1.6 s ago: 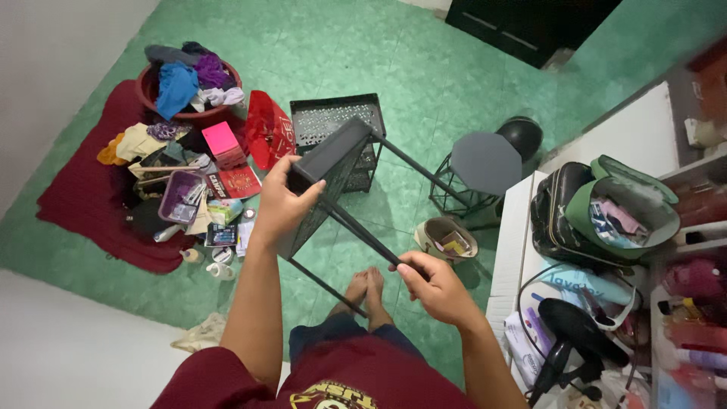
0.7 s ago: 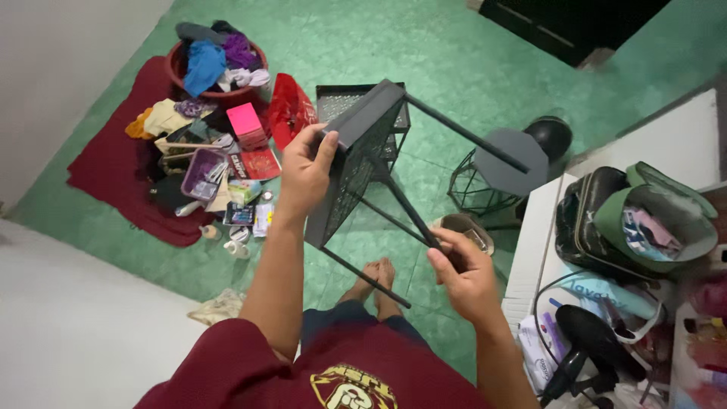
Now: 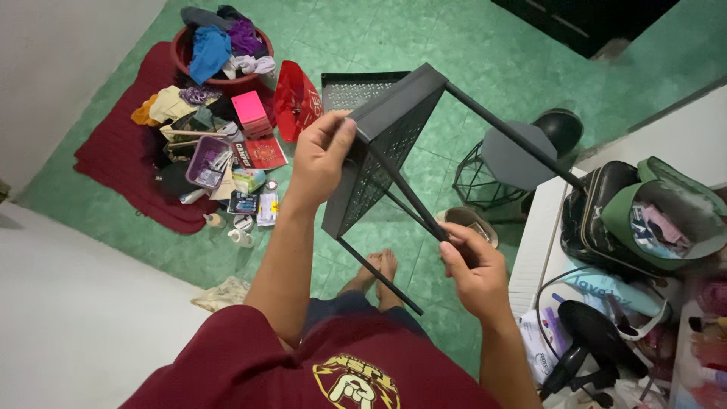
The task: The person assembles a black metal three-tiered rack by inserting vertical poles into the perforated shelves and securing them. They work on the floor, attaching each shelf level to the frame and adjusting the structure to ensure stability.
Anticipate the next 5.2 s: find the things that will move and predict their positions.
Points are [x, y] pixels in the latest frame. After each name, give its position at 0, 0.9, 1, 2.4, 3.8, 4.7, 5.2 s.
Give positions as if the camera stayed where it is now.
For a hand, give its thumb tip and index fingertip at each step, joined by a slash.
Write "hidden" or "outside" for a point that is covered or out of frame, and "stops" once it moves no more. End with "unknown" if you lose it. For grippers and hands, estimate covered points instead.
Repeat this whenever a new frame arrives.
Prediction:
black perforated metal shelf with four poles: [384, 151] [374, 162] [370, 160] [363, 160] [378, 167] [367, 167] [368, 160]
left hand: [353, 126]/[362, 120] [337, 126]/[355, 138] [334, 125]/[350, 135] [348, 138]/[355, 137] [377, 155]/[379, 150] [372, 158]/[367, 148] [378, 168]/[368, 144]
right hand: [443, 248]/[440, 227] [447, 258]/[440, 240] [445, 258]/[440, 240] [437, 268]/[421, 249] [414, 259]/[415, 287] [412, 273]/[395, 266] [422, 268]/[404, 255]

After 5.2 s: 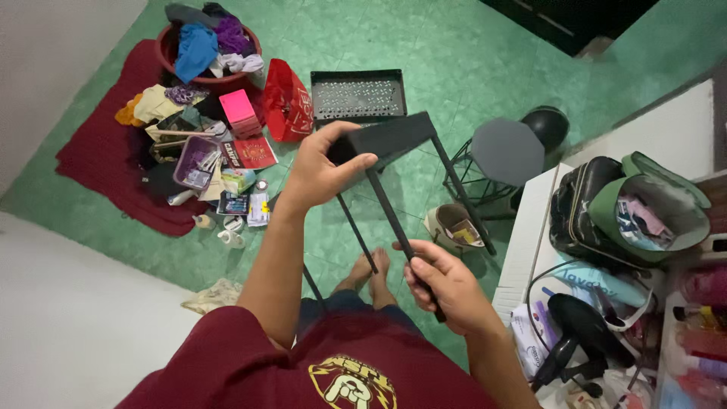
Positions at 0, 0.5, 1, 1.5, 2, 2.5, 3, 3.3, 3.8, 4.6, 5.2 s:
black perforated metal shelf with four poles: [363, 153] [360, 142] [366, 144] [368, 142] [364, 152] [362, 151] [361, 154] [365, 150] [365, 146] [373, 139] [369, 137]
left hand: [374, 161]/[364, 137] [354, 137]/[343, 125] [354, 130]/[356, 129] [358, 127]/[360, 127] [353, 149]/[370, 135] [352, 126]/[368, 133] [342, 123]/[364, 127] [365, 140]/[373, 142] [373, 144]/[371, 139] [369, 142]/[366, 132] [370, 143]/[364, 132]
right hand: [416, 261]/[399, 248] [423, 257]/[413, 267] [416, 264]/[414, 288] [413, 267]/[406, 284] [420, 256]/[408, 253] [427, 252]/[415, 262] [432, 251]/[420, 262] [432, 247]/[421, 258] [430, 248]/[418, 258] [425, 254]/[410, 270] [427, 248]/[424, 237]

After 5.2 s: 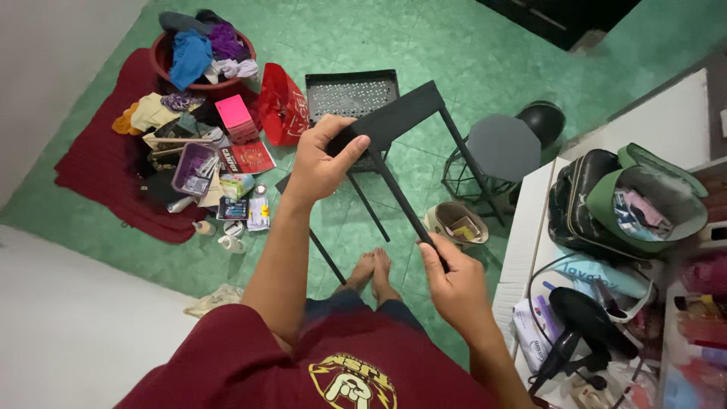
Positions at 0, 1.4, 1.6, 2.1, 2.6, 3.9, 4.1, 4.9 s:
left hand: [366, 142]/[361, 131] [349, 127]/[355, 123] [351, 127]/[356, 122] [354, 128]/[359, 123] [353, 127]/[358, 118] [365, 116]/[359, 117] [369, 117]/[353, 124] [389, 127]/[363, 125]
right hand: [425, 246]/[422, 236] [436, 258]/[435, 226] [433, 260]/[433, 228] [431, 261]/[431, 230] [431, 266]/[424, 240] [419, 268]/[408, 249] [421, 263]/[411, 245] [428, 243]/[423, 229]

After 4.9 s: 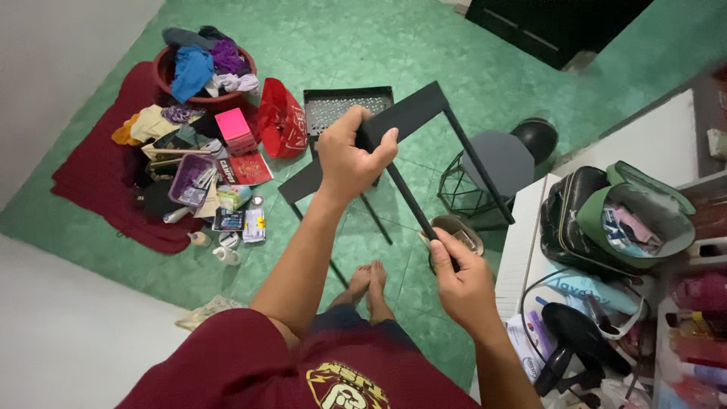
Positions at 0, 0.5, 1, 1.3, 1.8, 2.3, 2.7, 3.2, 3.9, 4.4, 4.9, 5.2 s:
black perforated metal shelf with four poles: [366, 142] [372, 134] [379, 132] [365, 138] [363, 133] [368, 136] [368, 136] [368, 131] [374, 137] [366, 138] stops
left hand: [393, 131]/[369, 130] [394, 128]/[372, 130] [390, 125]/[371, 126] [394, 128]/[369, 127] [383, 113]/[365, 119] [390, 124]/[369, 127] [392, 128]/[369, 127] [390, 123]/[372, 127] [385, 118]/[377, 126] [379, 116]/[372, 127] stops
right hand: [432, 244]/[427, 230] [433, 247]/[417, 239] [429, 241]/[422, 266] [423, 242]/[420, 261] [435, 238]/[435, 230] [430, 236]/[432, 226] [429, 240]/[427, 230] [429, 239]/[421, 231] [424, 250]/[403, 252] [430, 250]/[412, 259] [421, 253]/[414, 268] [427, 250]/[420, 251]

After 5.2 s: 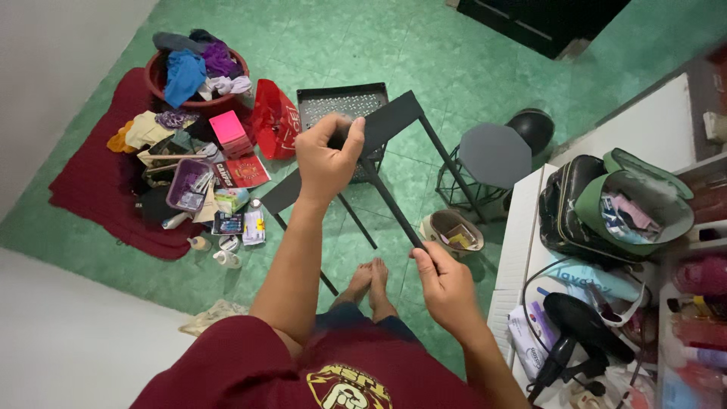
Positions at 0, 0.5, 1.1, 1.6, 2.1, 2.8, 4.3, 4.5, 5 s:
black perforated metal shelf with four poles: [352, 144] [354, 147] [354, 144] [366, 145] [360, 141] [362, 143] [372, 141] [380, 139] [392, 137]
right hand: [419, 252]/[414, 253] [420, 250]/[420, 240] [422, 251]/[422, 239] [425, 263]/[407, 279] [418, 256]/[411, 252] [422, 264]/[401, 270] [402, 260]/[404, 295] [399, 260]/[403, 296] [400, 265]/[405, 302]

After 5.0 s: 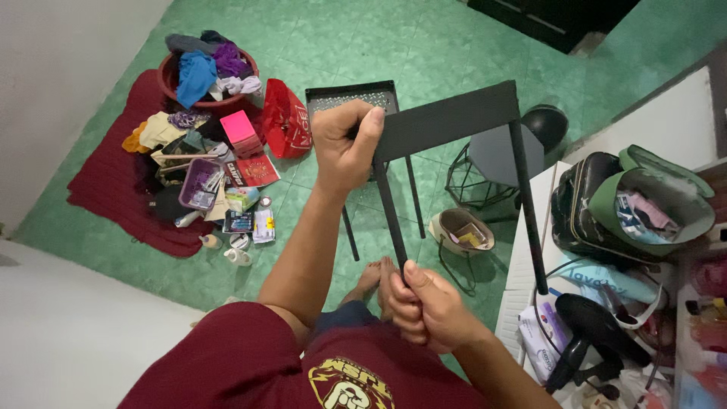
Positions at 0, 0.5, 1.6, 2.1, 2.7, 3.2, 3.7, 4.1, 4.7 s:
black perforated metal shelf with four poles: [411, 131] [418, 134] [390, 146] [434, 162] [438, 166] [473, 157] [449, 150] [456, 132] [454, 140]
left hand: [376, 111]/[376, 129] [374, 116]/[376, 133] [313, 111]/[333, 111] [349, 122]/[371, 126] [322, 133]/[357, 139] [339, 159]/[346, 182] [354, 169]/[360, 177] [349, 167]/[353, 173] [348, 163]/[349, 171]
right hand: [415, 261]/[418, 300] [414, 265]/[419, 303] [505, 230]/[511, 229] [507, 235]/[504, 229] [531, 214]/[526, 204] [518, 212]/[517, 201] [546, 180]/[559, 161] [470, 179]/[513, 129] [487, 168]/[515, 112]

